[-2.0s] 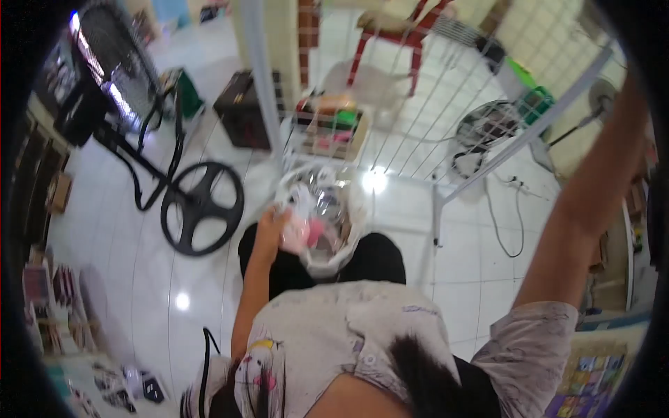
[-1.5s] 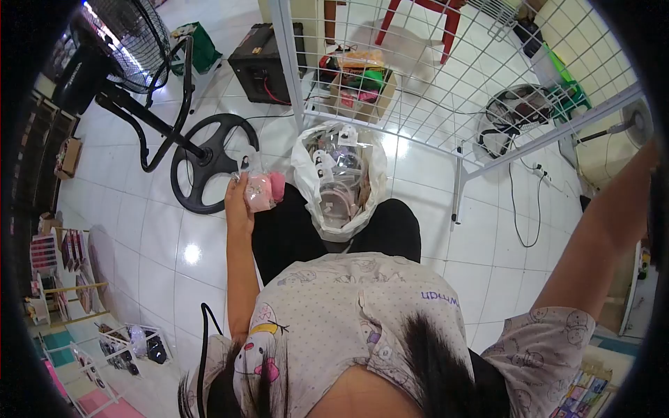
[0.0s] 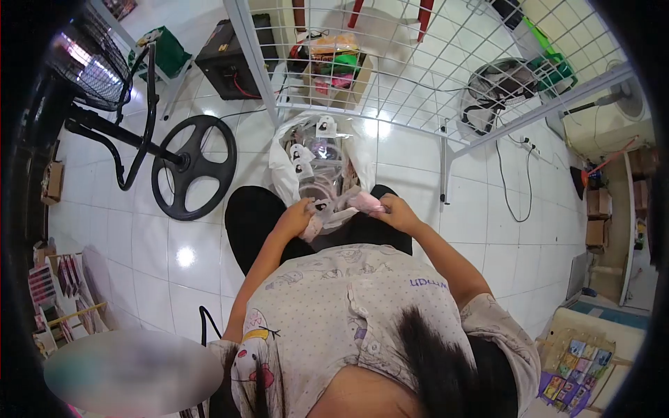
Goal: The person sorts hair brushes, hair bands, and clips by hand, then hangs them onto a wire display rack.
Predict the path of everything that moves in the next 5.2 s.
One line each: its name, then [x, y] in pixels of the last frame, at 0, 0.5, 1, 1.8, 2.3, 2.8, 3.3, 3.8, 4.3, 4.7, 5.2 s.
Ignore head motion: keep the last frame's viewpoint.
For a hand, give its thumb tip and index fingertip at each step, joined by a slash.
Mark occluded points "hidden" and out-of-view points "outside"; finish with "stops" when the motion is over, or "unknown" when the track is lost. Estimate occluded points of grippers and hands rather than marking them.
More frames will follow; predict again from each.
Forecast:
pale pink accessory packet with logo card: [319, 220] [307, 206] [309, 203] [312, 197] hidden hidden hidden hidden hidden hidden hidden
left hand: [313, 212]/[311, 202] [302, 192]/[297, 184] [309, 184]/[303, 177] [307, 180]/[302, 173] unknown

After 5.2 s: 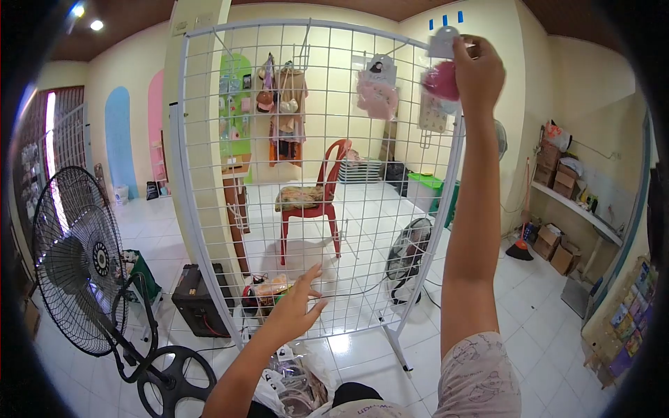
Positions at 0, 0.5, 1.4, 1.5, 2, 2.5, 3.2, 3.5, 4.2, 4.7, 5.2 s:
dark pink accessory packet: [443, 78] hidden hidden hidden hidden hidden hidden hidden hidden hidden [366, 107]
cream sun visor in plastic wrap: hidden hidden hidden hidden hidden [265, 360] [265, 360] [265, 360] [272, 368] [274, 375] [255, 314]
packaged pale pink headband: hidden hidden hidden hidden [288, 410] [297, 406] [297, 416] outside outside outside outside
packaged headband with purple flower: hidden hidden hidden hidden [284, 370] [284, 370] [282, 372] [267, 407] hidden hidden hidden
left hand: [325, 303]/[317, 265] [324, 316]/[320, 278] [278, 385]/[278, 379] [286, 405]/[282, 399] [271, 416]/[264, 408] [286, 411]/[282, 399] outside [248, 410]/[245, 402] outside outside [256, 358]/[229, 338]
right hand: [453, 40]/[456, 41] [420, 49]/[416, 49] [297, 357]/[292, 347] [291, 383]/[288, 373] [295, 405]/[296, 392] [310, 405]/[305, 394] [288, 375]/[283, 367] [269, 396]/[263, 398] [280, 360]/[276, 347] [296, 366]/[289, 361] [242, 255]/[254, 263]

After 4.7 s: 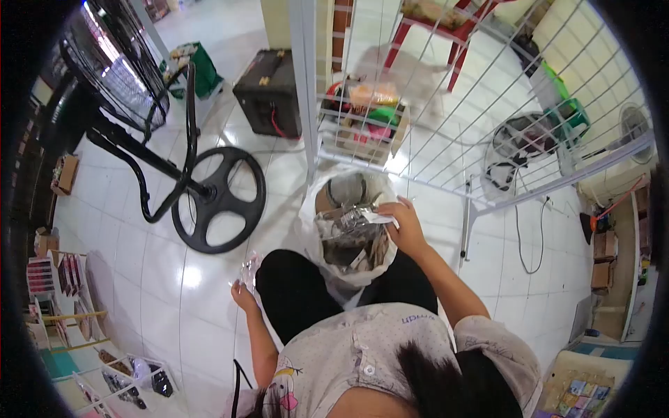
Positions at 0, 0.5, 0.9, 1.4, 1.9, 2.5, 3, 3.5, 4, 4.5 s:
cream sun visor in plastic wrap: [353, 225] [398, 151] [405, 100] [393, 96] [380, 93] [387, 88] [386, 78] stops
left hand: [243, 282]/[238, 280] [350, 211]/[315, 166] [334, 177]/[299, 142] [327, 174]/[294, 143] [326, 179]/[288, 146] [321, 171]/[287, 145] [299, 215]/[292, 204] [288, 237]/[290, 231] [277, 244]/[285, 238] [287, 238]/[296, 232]
right hand: [386, 220]/[381, 212] [471, 35]/[477, 64] outside outside outside outside [459, 41]/[472, 38] [357, 206]/[368, 194] [352, 183]/[367, 174] [352, 186]/[359, 184]

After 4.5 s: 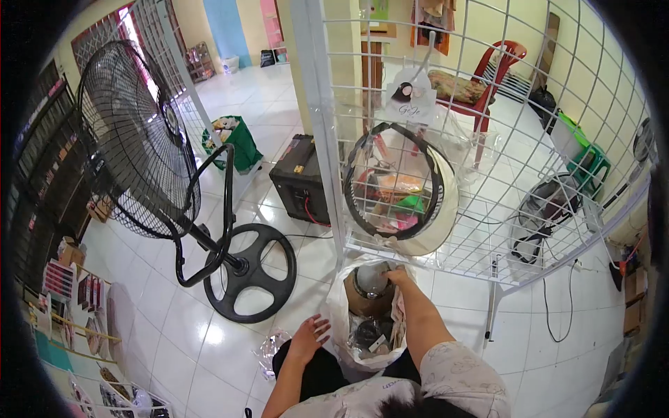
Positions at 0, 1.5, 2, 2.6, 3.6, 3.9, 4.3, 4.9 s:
brown sun visor in plastic wrap: [370, 286] [385, 312] [410, 278] [427, 223] [401, 215] stops
left hand: [310, 322]/[319, 317] [358, 305]/[351, 282] [402, 184]/[393, 175] [428, 19]/[413, 52] [298, 204]/[299, 194] [298, 314]/[299, 305] [273, 366]/[253, 366] [278, 360]/[254, 370]
right hand: [378, 274]/[386, 272] [412, 287]/[414, 280] [464, 236]/[459, 230] [522, 162]/[502, 161] [488, 245]/[486, 238] [387, 346]/[390, 336] [388, 341]/[396, 344] [362, 333]/[358, 310]

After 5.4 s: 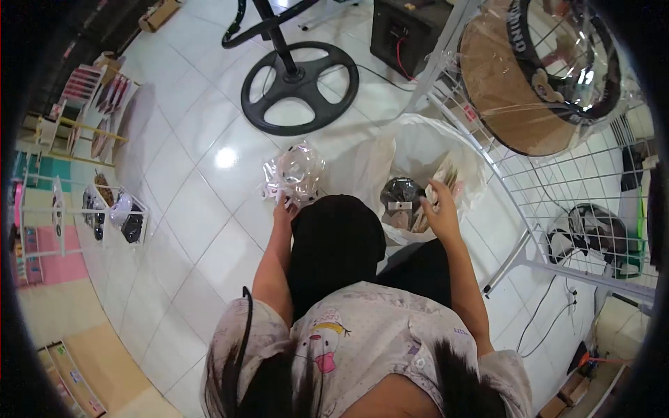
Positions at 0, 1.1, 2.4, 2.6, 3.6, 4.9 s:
packaged pale pink headband: [295, 175] [319, 149] [618, 305] [624, 306] [615, 184] [643, 251]
packaged pink headband with black tips: hidden hidden [452, 199] [453, 197] [533, 257] [607, 269]
packaged cream headband: hidden hidden [439, 214] [445, 210] [541, 244] [534, 240]
left hand: [284, 194]/[287, 193] [277, 176]/[274, 164] [409, 234]/[407, 188] [413, 237]/[414, 192] [500, 260]/[516, 226] [513, 226]/[519, 204]
right hand: [424, 198]/[431, 181] [391, 197]/[404, 159] [593, 310]/[592, 313] [598, 309]/[592, 316] [596, 192]/[590, 195] [609, 298]/[607, 295]

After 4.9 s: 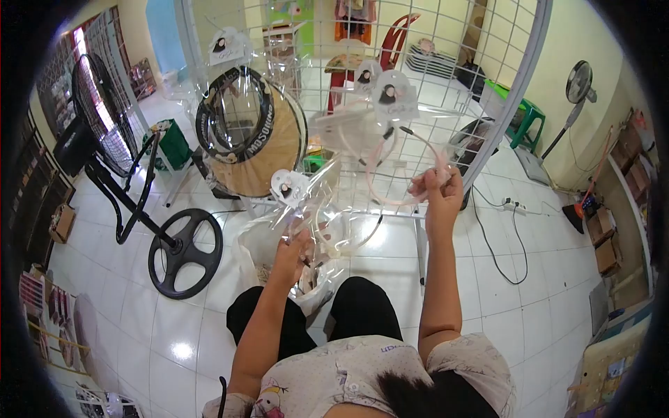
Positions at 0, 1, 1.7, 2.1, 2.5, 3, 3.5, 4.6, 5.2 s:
packaged pink headband with black tips: [402, 165] [387, 163] [391, 169] [392, 172] [384, 172] [382, 171] [362, 125] stops
packaged cream headband: [340, 222] [323, 215] [325, 210] [323, 210] [325, 213] [324, 214] [320, 210] [378, 176] [369, 134]
packaged headband with purple flower: [303, 232] [295, 229] [284, 226] [285, 225] [290, 227] [289, 228] [286, 228] [285, 220] [291, 220]
left hand: [307, 231]/[309, 215] [301, 232]/[295, 217] [293, 231]/[291, 220] [294, 231]/[291, 220] [297, 232]/[292, 218] [297, 233]/[293, 219] [297, 237]/[291, 224] [283, 226]/[276, 213] [289, 229]/[288, 216]
right hand: [429, 171]/[433, 172] [417, 169]/[422, 173] [420, 177]/[425, 183] [421, 182]/[427, 186] [414, 182]/[421, 186] [409, 178]/[415, 182] [393, 168]/[411, 163] [407, 163]/[418, 159] [394, 156]/[411, 152]

